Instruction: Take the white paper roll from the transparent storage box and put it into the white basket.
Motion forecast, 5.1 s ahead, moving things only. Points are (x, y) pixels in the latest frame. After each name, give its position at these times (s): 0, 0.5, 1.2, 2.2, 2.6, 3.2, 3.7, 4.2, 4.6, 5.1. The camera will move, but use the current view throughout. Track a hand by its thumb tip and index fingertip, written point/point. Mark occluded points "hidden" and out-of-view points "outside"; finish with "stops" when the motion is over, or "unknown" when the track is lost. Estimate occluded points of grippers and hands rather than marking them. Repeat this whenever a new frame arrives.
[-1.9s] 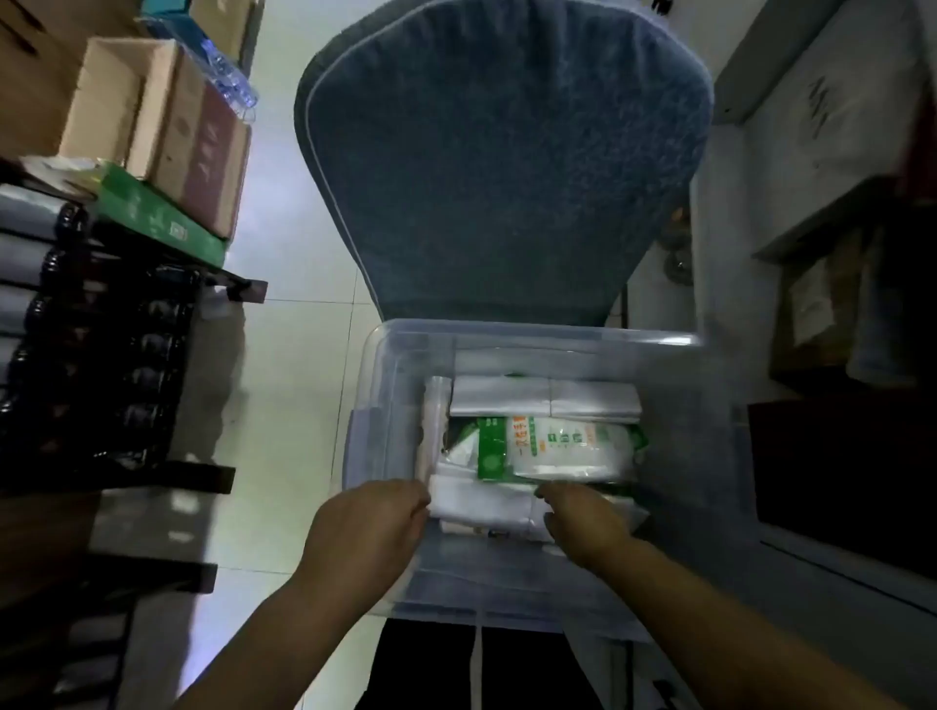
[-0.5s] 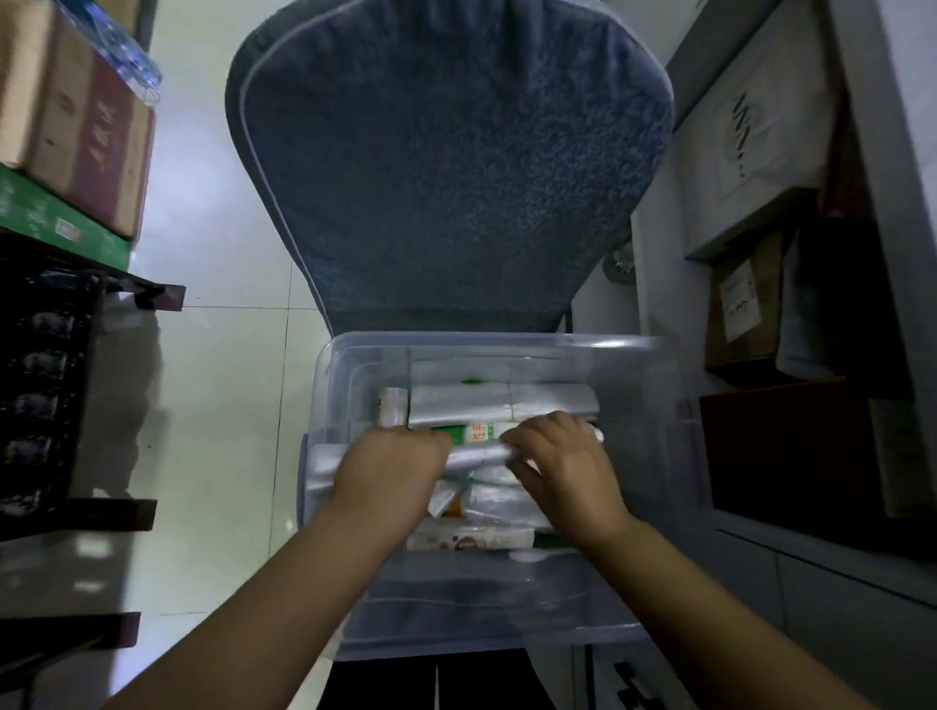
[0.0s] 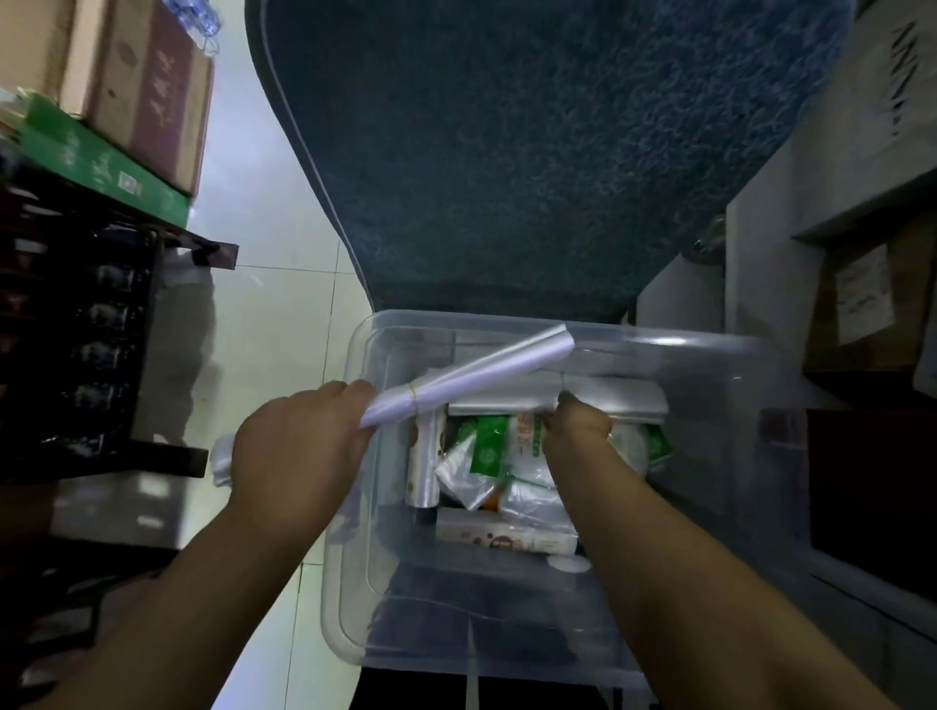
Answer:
white banded paper roll: (403, 401) (385, 421) hidden hidden hidden hidden hidden hidden hidden hidden
left hand: (367, 418)/(356, 421) (351, 425)/(332, 431) unknown

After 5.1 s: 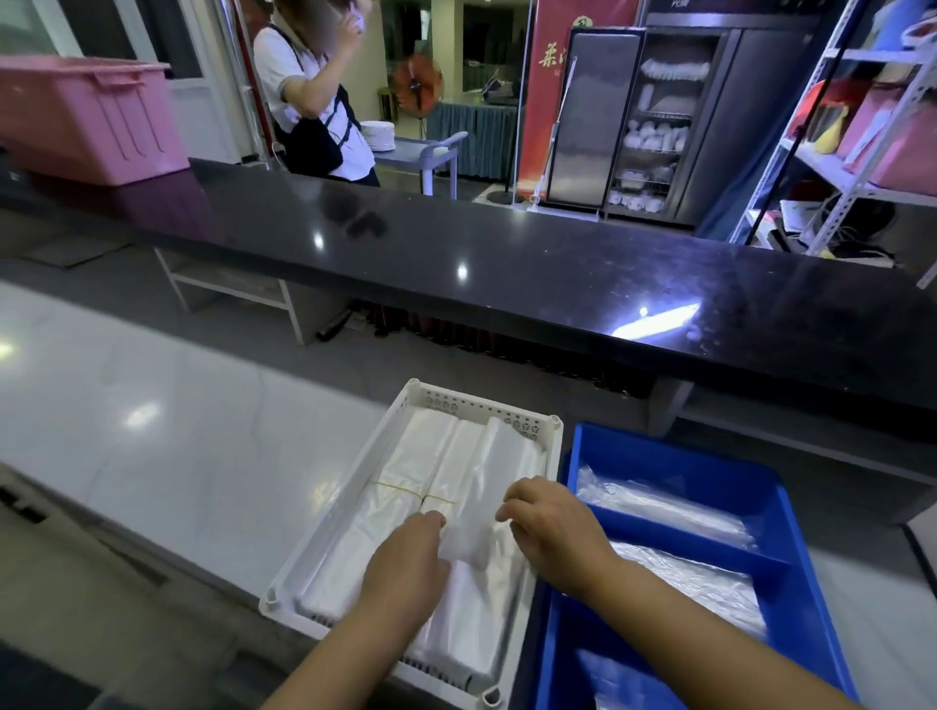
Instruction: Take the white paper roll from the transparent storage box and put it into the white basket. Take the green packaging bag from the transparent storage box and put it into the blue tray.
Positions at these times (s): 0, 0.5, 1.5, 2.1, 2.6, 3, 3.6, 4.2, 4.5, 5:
left hand: (439, 551)/(448, 529) (325, 634)/(342, 615) outside outside outside outside outside outside outside outside
right hand: (512, 521)/(498, 518) (406, 535)/(386, 528) outside outside outside outside outside outside outside outside

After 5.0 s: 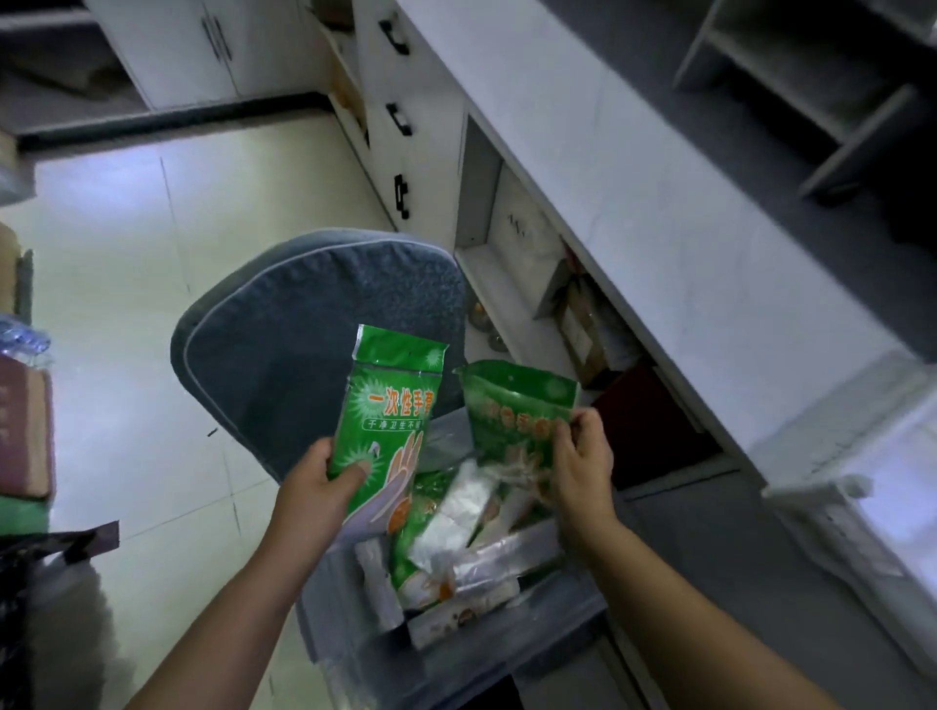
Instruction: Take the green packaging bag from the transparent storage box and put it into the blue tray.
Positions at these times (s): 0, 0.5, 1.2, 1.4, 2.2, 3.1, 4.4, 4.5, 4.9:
green disposable glove packet: (385, 432) (507, 394) outside outside outside outside outside outside outside
green disposable glove packet: (515, 436) (638, 446) outside outside outside outside outside outside outside
left hand: (366, 463)/(363, 449) (503, 422)/(528, 418) outside outside outside outside outside outside outside
right hand: (558, 422)/(555, 430) (756, 351)/(751, 369) outside outside outside outside outside outside outside

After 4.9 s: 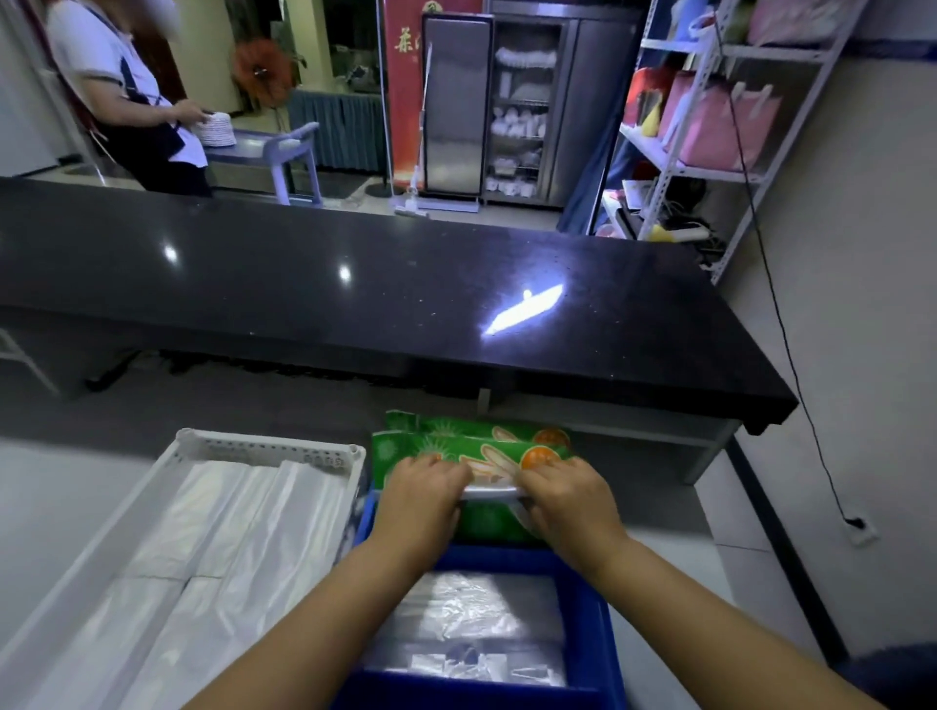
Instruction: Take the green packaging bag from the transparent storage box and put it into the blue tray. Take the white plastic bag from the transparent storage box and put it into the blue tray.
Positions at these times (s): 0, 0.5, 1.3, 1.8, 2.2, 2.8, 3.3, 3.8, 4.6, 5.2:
green disposable glove packet: (476, 433) (476, 433) (482, 435) (483, 434) (484, 436) (501, 460) hidden hidden hidden hidden
thin folded clear plastic bags: (490, 492) (474, 531) (469, 533) (469, 533) (469, 533) (469, 533) (469, 533) hidden hidden hidden
left hand: (440, 526)/(456, 506) (418, 516)/(431, 521) (408, 427)/(411, 395) (396, 427)/(414, 418) (390, 444)/(399, 410) outside outside unknown
right hand: (527, 514)/(519, 495) (525, 519)/(501, 493) (558, 464)/(567, 463) (569, 461)/(574, 472) (561, 466)/(571, 466) (376, 632)/(364, 623) outside outside outside outside

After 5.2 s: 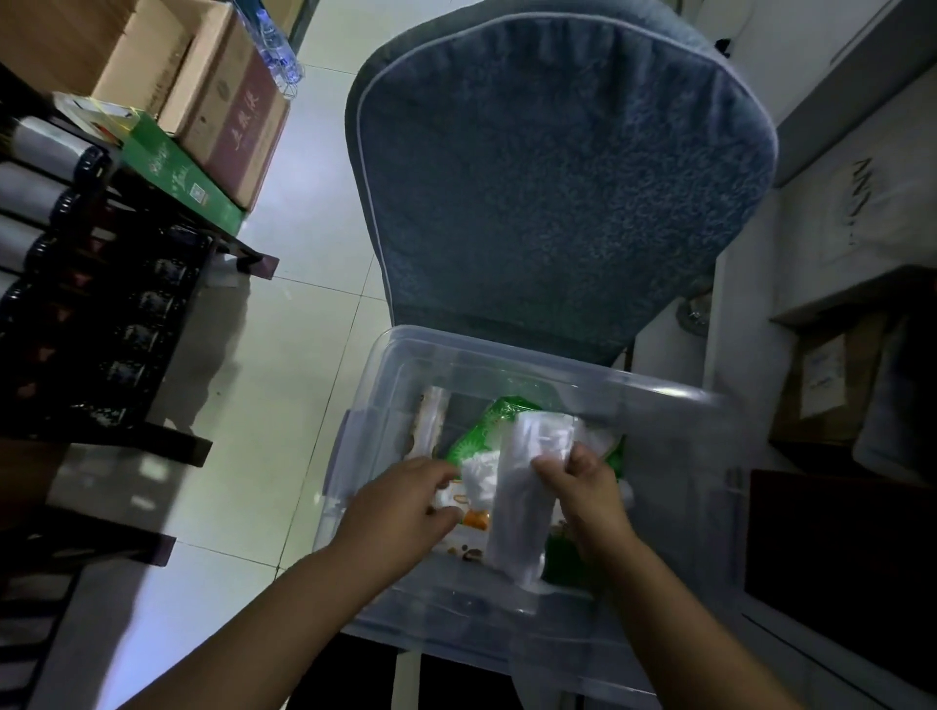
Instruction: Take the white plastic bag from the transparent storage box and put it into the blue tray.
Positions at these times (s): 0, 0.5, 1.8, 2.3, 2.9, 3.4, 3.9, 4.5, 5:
white plastic bag bundle: (527, 495) (496, 502) (501, 534) (432, 442) (411, 417) (481, 440) outside hidden hidden
white plastic bag bundle: (480, 476) (480, 476) (480, 476) (526, 454) (521, 433) (507, 476) outside hidden hidden
left hand: (462, 505)/(463, 468) (484, 524)/(472, 505) (463, 540)/(471, 510) (420, 462)/(408, 460) (401, 444)/(388, 440) (429, 441)/(437, 436) outside unknown
right hand: (536, 459)/(533, 463) (527, 463)/(517, 452) (523, 536)/(534, 525) (522, 466)/(540, 467) (519, 447)/(533, 449) (511, 466)/(533, 451) outside unknown

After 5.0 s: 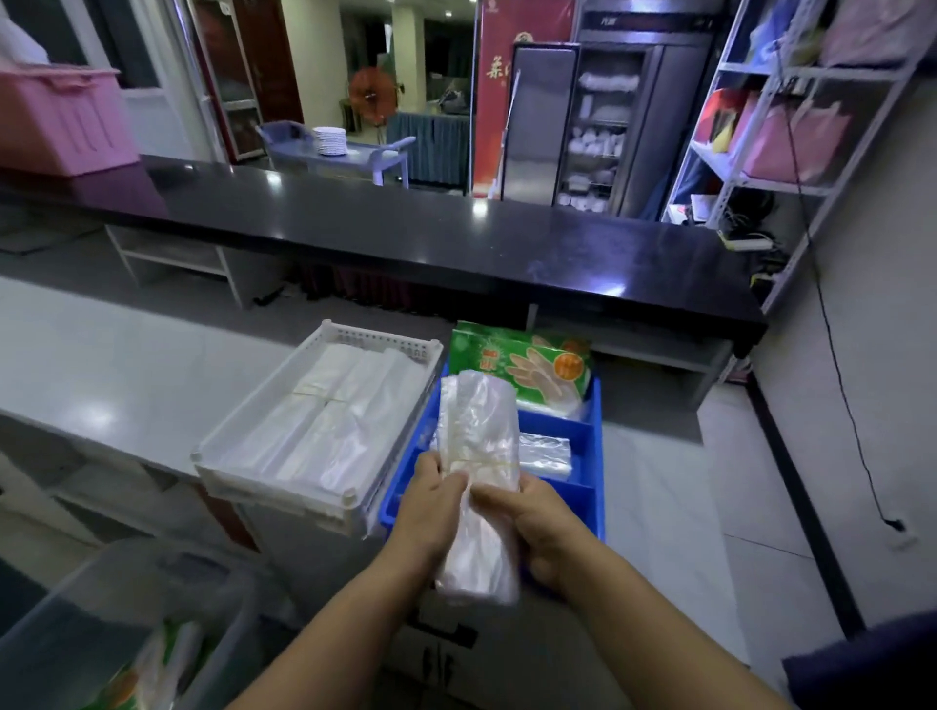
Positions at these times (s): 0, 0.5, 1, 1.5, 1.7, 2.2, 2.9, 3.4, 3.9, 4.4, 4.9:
white plastic bag bundle: (471, 483) (520, 405) (559, 358) (551, 344) (505, 355) (490, 398) (501, 404) stops
white plastic bag bundle: (482, 483) (526, 412) (568, 367) (558, 352) (507, 364) (491, 408) (501, 412) (500, 404) stops
crinkled stack of clear plastic bags: (539, 455) (529, 467) (519, 480) (522, 480) (518, 475) (515, 477) (510, 464) (509, 458) (504, 445) (487, 429) (487, 429)
left hand: (464, 470)/(461, 467) (517, 373)/(510, 368) (486, 430)/(487, 429) (491, 441)/(493, 431) (483, 441)/(491, 436) (487, 448)/(491, 449) (476, 436)/(478, 425) (472, 429)/(470, 426) (468, 418)/(474, 404) (425, 431)/(432, 415) (230, 502)/(233, 502)
right hand: (467, 496)/(465, 476) (509, 429)/(514, 415) (569, 403)/(583, 388) (566, 397)/(570, 379) (544, 396)/(541, 385) (519, 434)/(517, 422) (517, 438)/(518, 413) (533, 420)/(538, 405) (543, 438)/(539, 414) (504, 416)/(500, 413) (346, 439)/(347, 441)

